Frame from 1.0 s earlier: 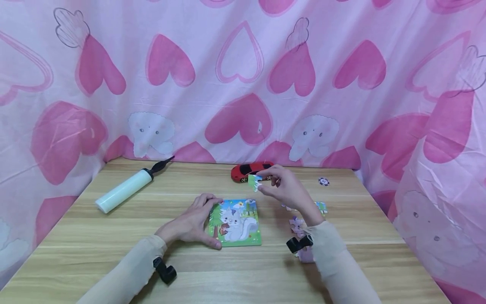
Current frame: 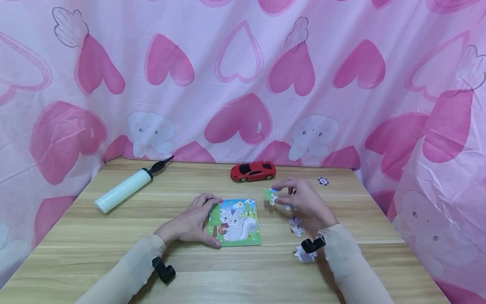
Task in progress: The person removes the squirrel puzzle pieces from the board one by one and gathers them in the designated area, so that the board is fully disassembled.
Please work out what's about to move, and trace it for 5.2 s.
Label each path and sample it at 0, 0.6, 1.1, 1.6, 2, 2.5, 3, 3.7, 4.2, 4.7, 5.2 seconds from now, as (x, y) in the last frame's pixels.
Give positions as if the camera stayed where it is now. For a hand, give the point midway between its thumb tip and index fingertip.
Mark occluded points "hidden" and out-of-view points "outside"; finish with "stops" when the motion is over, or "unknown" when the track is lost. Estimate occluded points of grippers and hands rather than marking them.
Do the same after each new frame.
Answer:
green and blue corner puzzle piece: (271, 196) (267, 204) stops
right hand: (274, 197) (270, 205) (270, 206) (271, 203) (271, 187) (262, 180) (241, 193) (227, 212) (222, 221) stops

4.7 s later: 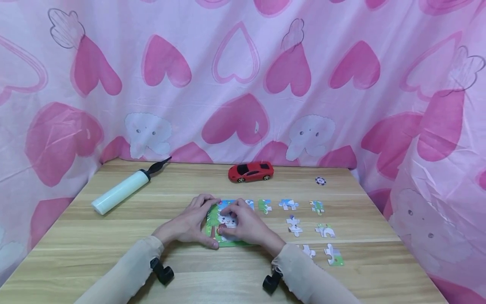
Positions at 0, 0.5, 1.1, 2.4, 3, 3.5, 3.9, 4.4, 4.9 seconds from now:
green and white edge puzzle piece: (217, 220) (218, 219) (219, 218) (251, 194) (268, 200) (269, 213) (269, 222) stops
right hand: (218, 225) (217, 224) (218, 223) (252, 196) (270, 203) (272, 217) (270, 224) stops

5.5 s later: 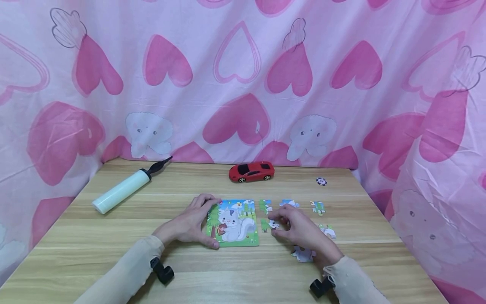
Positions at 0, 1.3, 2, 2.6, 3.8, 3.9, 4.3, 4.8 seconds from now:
right hand: (271, 227) (247, 196) (232, 200) (224, 215) (219, 233) stops

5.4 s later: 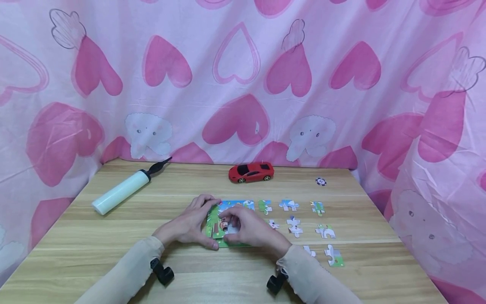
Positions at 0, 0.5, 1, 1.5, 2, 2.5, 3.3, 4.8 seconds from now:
green corner puzzle piece with acorn: (220, 229) (233, 210) (259, 195) (271, 206) (275, 229) (271, 246) (271, 247) (272, 250)
right hand: (221, 230) (234, 211) (257, 199) (273, 208) (276, 231) (273, 248) (273, 250) (262, 217)

